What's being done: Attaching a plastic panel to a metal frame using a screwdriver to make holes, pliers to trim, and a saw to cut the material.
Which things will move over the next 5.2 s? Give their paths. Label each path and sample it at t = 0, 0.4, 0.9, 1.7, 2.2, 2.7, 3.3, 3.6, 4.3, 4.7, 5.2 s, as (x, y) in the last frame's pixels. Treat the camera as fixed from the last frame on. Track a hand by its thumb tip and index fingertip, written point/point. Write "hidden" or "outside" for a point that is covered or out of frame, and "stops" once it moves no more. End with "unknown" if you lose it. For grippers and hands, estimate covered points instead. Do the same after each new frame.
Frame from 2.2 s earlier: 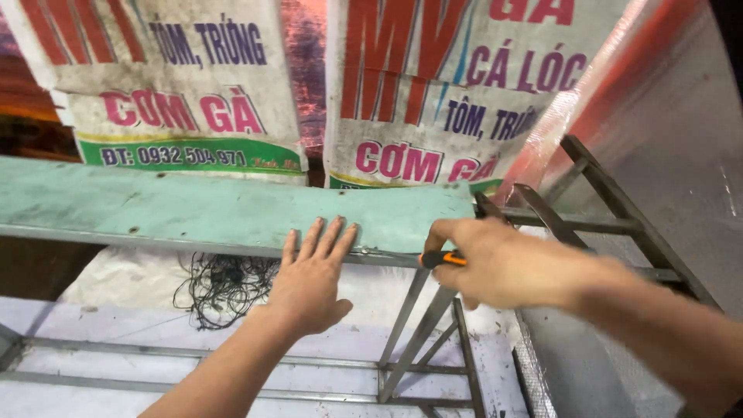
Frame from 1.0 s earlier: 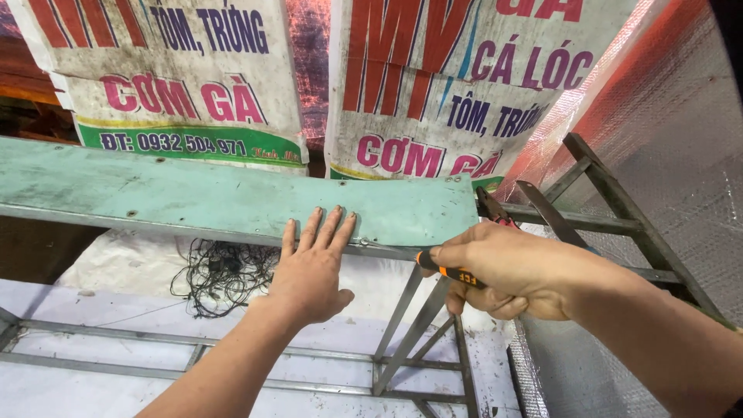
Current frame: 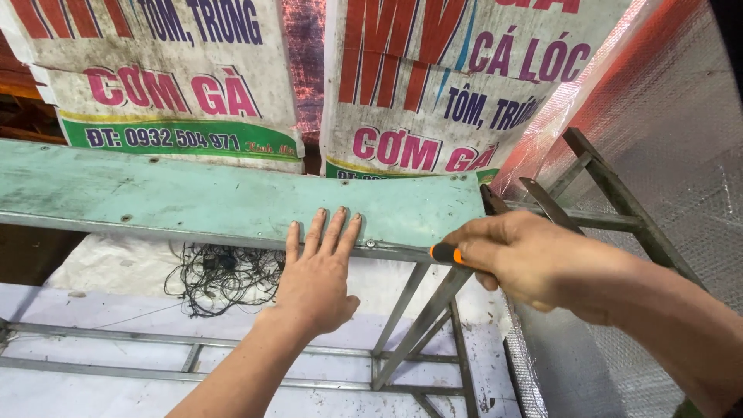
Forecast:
orange and black screwdriver: (442, 252) (437, 247) (440, 241) (438, 237) (440, 235) (440, 232) (438, 227) (437, 222) (424, 210) (428, 224) (425, 209)
left hand: (351, 295)/(358, 218) (351, 297)/(357, 217) (352, 298)/(358, 218) (354, 298)/(358, 219) (353, 297)/(360, 220) (351, 295)/(357, 221) (353, 294)/(358, 220) (340, 289)/(357, 219) (390, 255)/(367, 212) (396, 247)/(400, 212) (435, 228)/(434, 198)
right hand: (461, 241)/(435, 258) (450, 233)/(444, 266) (461, 223)/(440, 249) (459, 216)/(461, 239) (458, 212)/(453, 238) (460, 205)/(457, 237) (454, 206)/(451, 234) (446, 198)/(474, 225) (421, 191)/(463, 221) (427, 200)/(457, 222) (421, 182)/(439, 210)

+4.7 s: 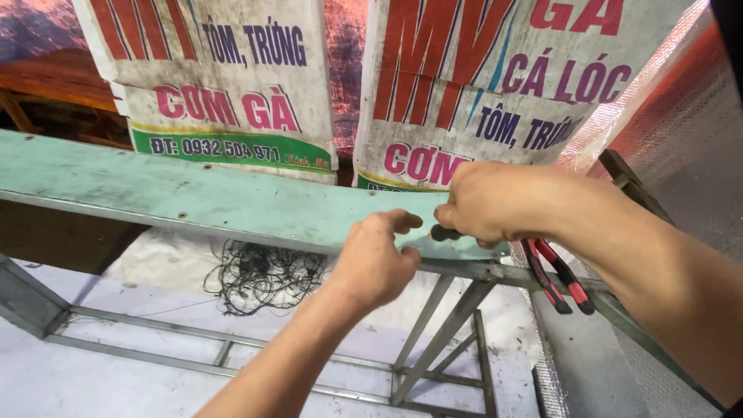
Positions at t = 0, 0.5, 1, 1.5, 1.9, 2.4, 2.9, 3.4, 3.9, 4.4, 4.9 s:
orange and black screwdriver: (442, 232) (439, 218) (412, 178) (418, 175) (415, 169) (428, 173) (424, 173) (431, 180) (425, 180) stops
left hand: (412, 253)/(418, 221) (448, 236)/(449, 209) (418, 203)/(416, 188) (433, 195)/(422, 187) (420, 194)/(415, 186) (425, 198)/(418, 187) (426, 195)/(420, 204) (431, 199)/(436, 208) (432, 203)/(421, 215) (431, 198)/(425, 202) (429, 205)/(429, 205)
right hand: (442, 210)/(471, 232) (434, 192)/(451, 219) (420, 171)/(413, 170) (421, 159)/(419, 158) (412, 154)/(427, 142) (414, 155)/(433, 153) (426, 147)/(423, 147) (424, 146)/(450, 145) (422, 164)/(416, 157) (415, 150)/(433, 154) (424, 149)/(434, 148)

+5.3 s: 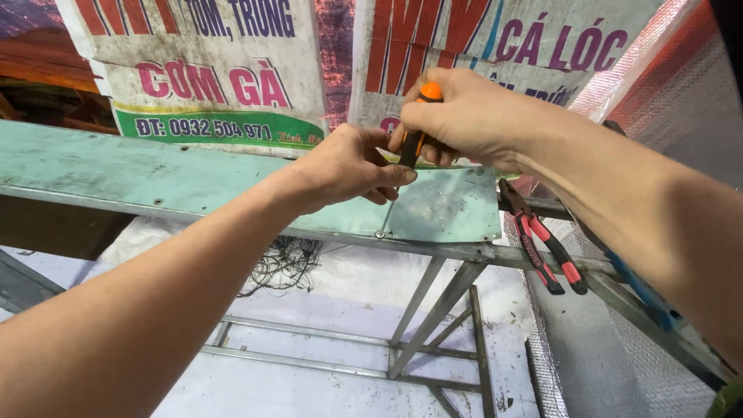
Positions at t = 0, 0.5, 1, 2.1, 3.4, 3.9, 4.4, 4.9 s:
orange and black screwdriver: (410, 151) (400, 151) (405, 148) (397, 144) (397, 141) (388, 145) (396, 149) (409, 156)
left hand: (414, 177)/(413, 165) (415, 180)/(410, 168) (422, 178)/(412, 169) (408, 168)/(408, 171) (414, 165)/(416, 166) (413, 166)/(399, 169) (409, 179)/(408, 173) (353, 269)/(365, 210)
right hand: (412, 124)/(403, 117) (381, 123)/(384, 122) (396, 108)/(398, 122) (389, 105)/(389, 112) (382, 94)/(386, 116) (368, 79)/(376, 113) (379, 105)/(373, 123) (400, 98)/(395, 102)

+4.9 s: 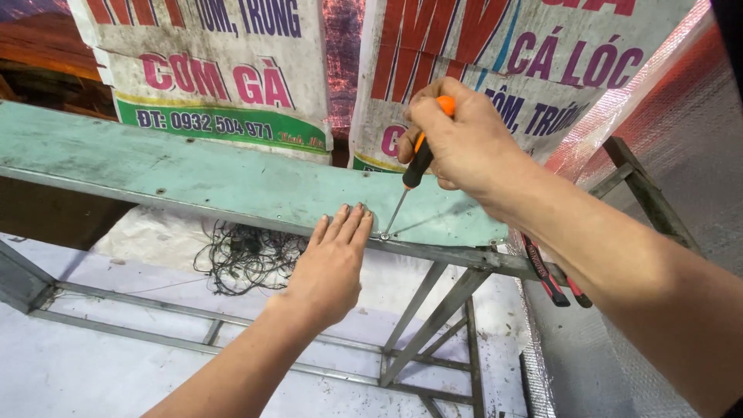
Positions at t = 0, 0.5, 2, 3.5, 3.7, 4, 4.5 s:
orange and black screwdriver: (417, 168) (424, 168) (414, 174) (567, 261) (582, 292) (544, 334) (518, 316)
red-handled pliers: (548, 273) (548, 273) (548, 273) (541, 242) (542, 273) (508, 305) (468, 294)
left hand: (351, 279)/(367, 219) (350, 287)/(369, 214) (346, 275)/(370, 215) (369, 278)/(376, 221) (362, 271)/(360, 212) (352, 274)/(357, 211) (319, 256)/(326, 195)
right hand: (411, 109)/(404, 112) (434, 119)/(427, 117) (423, 104)/(448, 133) (533, 288)/(576, 279) (554, 329)/(569, 317) (505, 362)/(542, 343) (495, 369)/(496, 291)

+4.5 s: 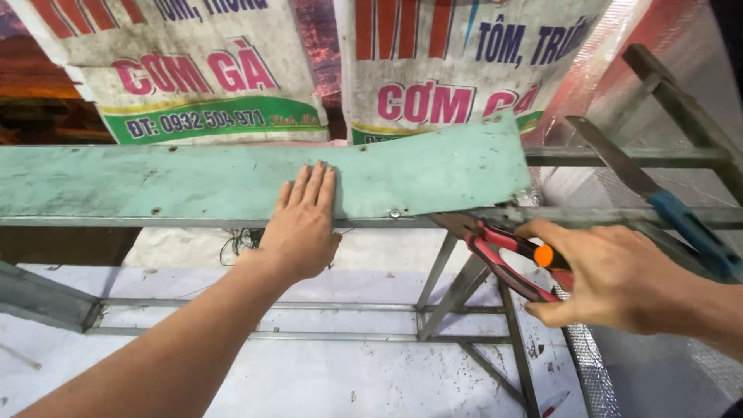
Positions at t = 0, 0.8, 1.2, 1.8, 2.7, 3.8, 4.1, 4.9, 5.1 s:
orange and black screwdriver: (548, 258) (547, 228) (543, 243) (543, 244) (535, 251) (490, 277) (513, 289) (529, 287) (535, 286)
red-handled pliers: (493, 245) (494, 231) (490, 237) (491, 236) (491, 239) (475, 246) (492, 253) (516, 235) (517, 235)
long green plastic panel: (255, 182) (267, 183) (271, 179) (271, 177) (326, 178) (340, 173) (339, 180) (300, 173) (300, 173)
left hand: (336, 233)/(330, 171) (312, 221)/(330, 165) (313, 215)/(331, 159) (352, 242)/(337, 153) (414, 145)/(374, 125) (413, 143)/(376, 118) (416, 150)/(372, 123) (426, 154)/(400, 112) (482, 179)/(467, 142)
right hand: (531, 314)/(521, 236) (549, 294)/(514, 213) (531, 301)/(510, 222) (529, 300)/(500, 226) (512, 301)/(506, 222) (460, 313)/(489, 286) (477, 321)/(503, 301) (500, 304)/(548, 292) (507, 301)/(540, 294)

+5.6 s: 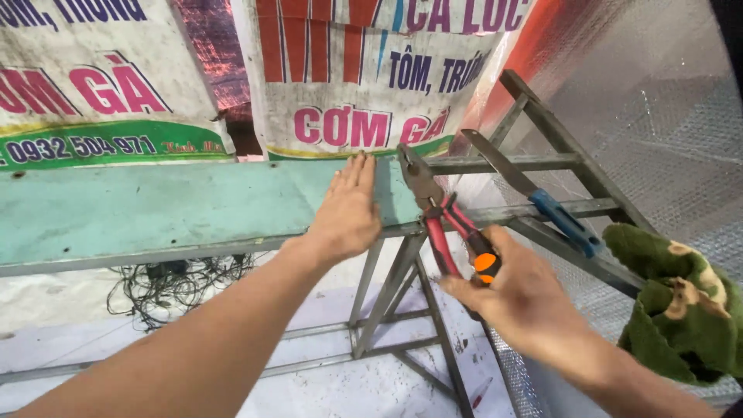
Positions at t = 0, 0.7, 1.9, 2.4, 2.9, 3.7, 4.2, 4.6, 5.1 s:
orange and black screwdriver: (485, 272) (489, 330) (427, 317) (475, 352) (421, 273) (479, 345) (562, 302) (626, 268) (662, 220)
red-handled pliers: (439, 217) (403, 247) (383, 245) (387, 255) (393, 220) (438, 258) (447, 262) (532, 214) (580, 182)
long green plastic panel: (192, 207) (212, 219) (213, 211) (220, 212) (218, 212) (220, 207) (196, 210) stops
left hand: (374, 207)/(373, 160) (326, 185)/(313, 157) (329, 180)/(301, 155) (333, 178)/(294, 154) (333, 175)/(291, 155) (333, 172)/(295, 159) (422, 241)/(397, 185) (413, 290)/(404, 202) (399, 272)/(399, 198)
right hand: (447, 282)/(458, 254) (427, 292)/(411, 282) (392, 316)/(421, 232) (405, 317)/(417, 333) (388, 263)/(381, 274) (453, 290)/(459, 307) (454, 287)/(464, 307) (557, 243)/(533, 249) (587, 185)/(580, 192)

